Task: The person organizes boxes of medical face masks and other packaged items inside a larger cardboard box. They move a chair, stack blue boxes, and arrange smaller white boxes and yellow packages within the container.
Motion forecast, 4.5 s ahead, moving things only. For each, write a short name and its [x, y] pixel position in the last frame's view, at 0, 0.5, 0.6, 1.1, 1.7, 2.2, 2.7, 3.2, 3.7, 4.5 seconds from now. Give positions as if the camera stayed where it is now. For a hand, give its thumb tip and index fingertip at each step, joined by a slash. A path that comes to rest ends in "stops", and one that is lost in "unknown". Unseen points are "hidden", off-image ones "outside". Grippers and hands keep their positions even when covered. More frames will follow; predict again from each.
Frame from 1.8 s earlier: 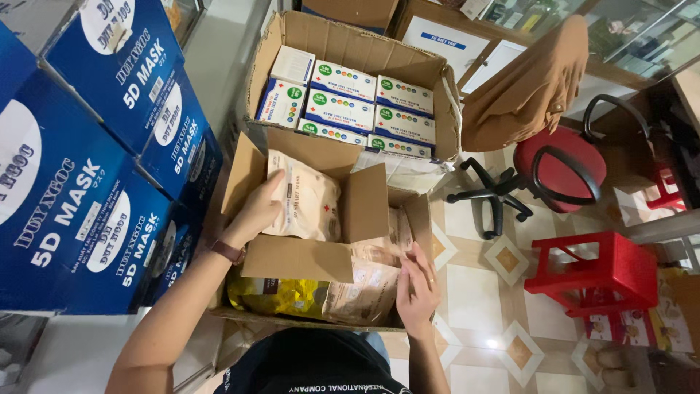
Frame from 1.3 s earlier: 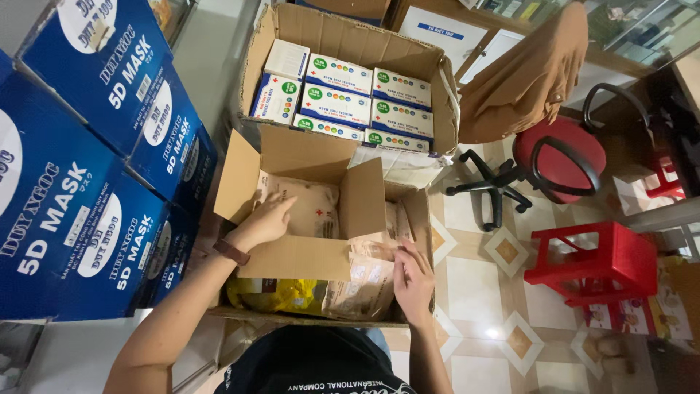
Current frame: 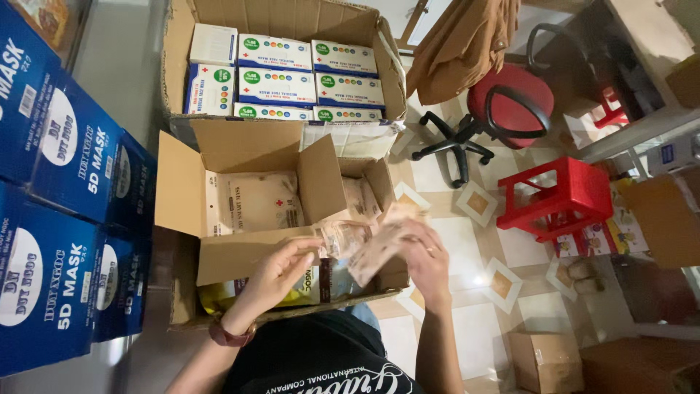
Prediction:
beige face mask packet: [385, 241] [393, 251] [387, 247] [285, 175] [260, 207] [269, 210] [250, 214] [228, 211] stops
beige face mask packet: hidden hidden hidden hidden hidden hidden hidden [320, 223] [323, 226] [366, 229]
left hand: [310, 259]/[320, 244] [348, 266]/[340, 222] [344, 254]/[333, 209] [250, 164]/[253, 133] [239, 184]/[251, 170] [272, 215]/[277, 197] [260, 240]/[262, 217] [266, 256]/[263, 231] [280, 257]/[281, 237] [327, 244]/[325, 216]
right hand: [407, 245]/[403, 242] [425, 256]/[433, 260] [419, 257]/[427, 260] [404, 252]/[404, 246] [388, 250]/[385, 245] [381, 244]/[378, 238] [347, 248]/[344, 240] [328, 246]/[315, 217] [336, 231]/[335, 213] [403, 252]/[403, 230]

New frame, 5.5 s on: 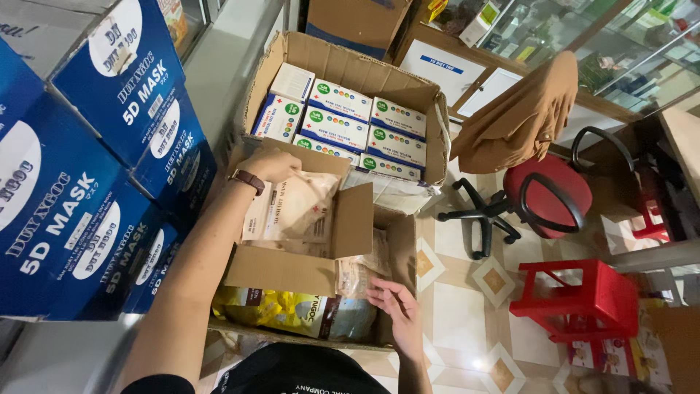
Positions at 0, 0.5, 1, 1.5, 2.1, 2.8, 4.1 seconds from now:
beige face mask packet: [293, 208] [297, 217] [300, 218] [316, 220] [316, 220] [316, 220] hidden
beige face mask packet: hidden hidden hidden [378, 257] [373, 263] [431, 267] [296, 227]
left hand: [293, 174]/[296, 172] [296, 184]/[302, 181] [293, 250]/[302, 210] [347, 282]/[356, 262] [358, 318]/[366, 309] [370, 301]/[379, 276] [290, 195]/[286, 196]
right hand: [388, 290]/[377, 282] [384, 285]/[374, 278] [387, 278]/[380, 271] [372, 281]/[375, 265] [370, 272]/[371, 249] [439, 302]/[436, 289] [407, 303]/[399, 288]

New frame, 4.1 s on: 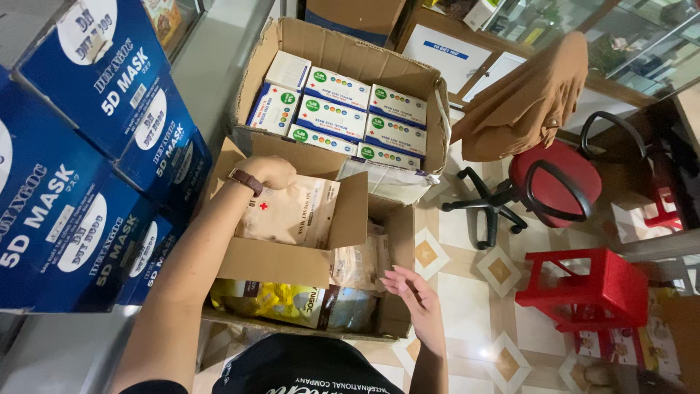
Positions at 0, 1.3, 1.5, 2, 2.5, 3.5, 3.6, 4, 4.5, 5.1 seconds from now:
beige face mask packet: hidden [368, 253] [368, 253] [370, 254] [399, 249] [345, 240] [326, 217] [285, 207] [287, 214] [292, 208]
left hand: [286, 181]/[282, 182] [329, 271]/[334, 236] [328, 276]/[331, 246] [328, 276]/[332, 247] [324, 274]/[327, 245] [302, 209]/[308, 207] [287, 179]/[295, 179] [277, 162]/[281, 162] [273, 176]/[285, 161] [302, 247]/[311, 217]
right hand: [401, 282]/[394, 268] [352, 294]/[353, 253] [353, 293]/[355, 251] [357, 278]/[358, 249] [421, 263]/[413, 258] [390, 275]/[386, 263] [385, 276]/[381, 262] [390, 283]/[379, 272] [386, 281]/[375, 272] [377, 273]/[369, 267]

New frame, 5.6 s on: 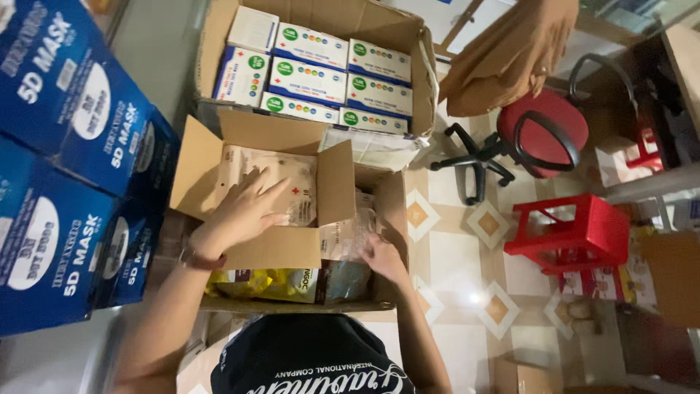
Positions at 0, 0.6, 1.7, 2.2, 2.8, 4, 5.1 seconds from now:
beige face mask packet: [268, 186] [251, 189] [251, 189] [251, 189] hidden hidden hidden
beige face mask packet: [352, 232] [349, 224] [425, 228] [313, 184] [275, 186] [270, 193] hidden
left hand: [286, 220]/[289, 180] [297, 250]/[291, 219] [326, 262]/[325, 233] [278, 229]/[253, 185] [244, 183]/[242, 157] [247, 189]/[245, 157] [251, 294]/[267, 227]
right hand: [358, 249]/[364, 228] [342, 259]/[342, 219] [457, 241]/[457, 227] [348, 213]/[350, 198] [319, 258]/[308, 254] [371, 201]/[348, 189] [308, 217]/[301, 203]

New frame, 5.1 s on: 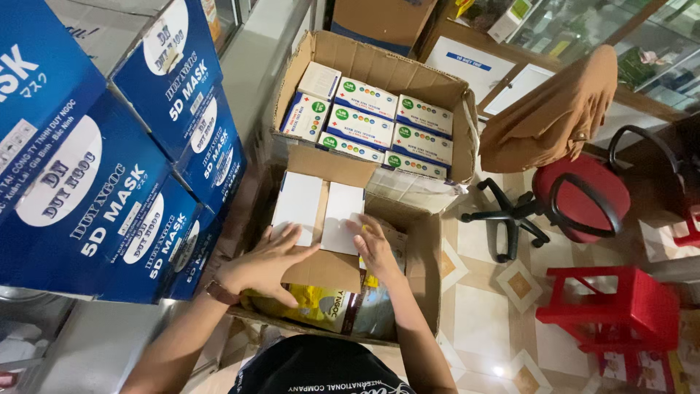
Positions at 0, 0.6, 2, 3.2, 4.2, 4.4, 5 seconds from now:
blue and white 5D mask box: [318, 217] [323, 218] [316, 222] [378, 92] [351, 87] [353, 86] [355, 72]
left hand: [292, 302]/[317, 242] [301, 214]/[290, 164] [283, 207]/[274, 192] [338, 68]/[333, 38] [331, 106]/[312, 80] [330, 106]/[318, 86] [292, 206]/[290, 191]
right hand: [355, 239]/[349, 225] [363, 239]/[367, 221] [351, 251]/[359, 237] [405, 119]/[410, 104] [371, 99]/[385, 82] [370, 104]/[389, 92] [328, 140]/[336, 115]

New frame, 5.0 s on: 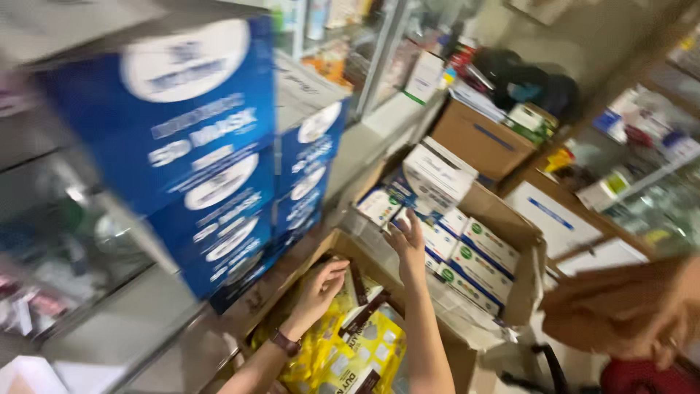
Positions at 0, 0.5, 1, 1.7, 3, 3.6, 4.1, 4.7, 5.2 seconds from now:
blue and white 5D mask box: [170, 104] [170, 104] [192, 87] [375, 195] [407, 327] [410, 326] [401, 343] [409, 351] [407, 342]
left hand: [342, 274]/[346, 260] [197, 268]/[163, 253] [190, 206]/[112, 182] [327, 304]/[302, 278] [371, 338]/[367, 307] [368, 332]/[373, 310] [354, 355]/[356, 363] [395, 325]/[404, 311] [420, 298]/[413, 271]
right hand: [395, 229]/[410, 211] [296, 202]/[295, 184] [262, 155]/[269, 109] [422, 223]/[416, 201] [460, 348]/[457, 330] [458, 368]/[441, 349] [408, 358]/[443, 338] [406, 367]/[441, 347] [436, 385]/[458, 357]

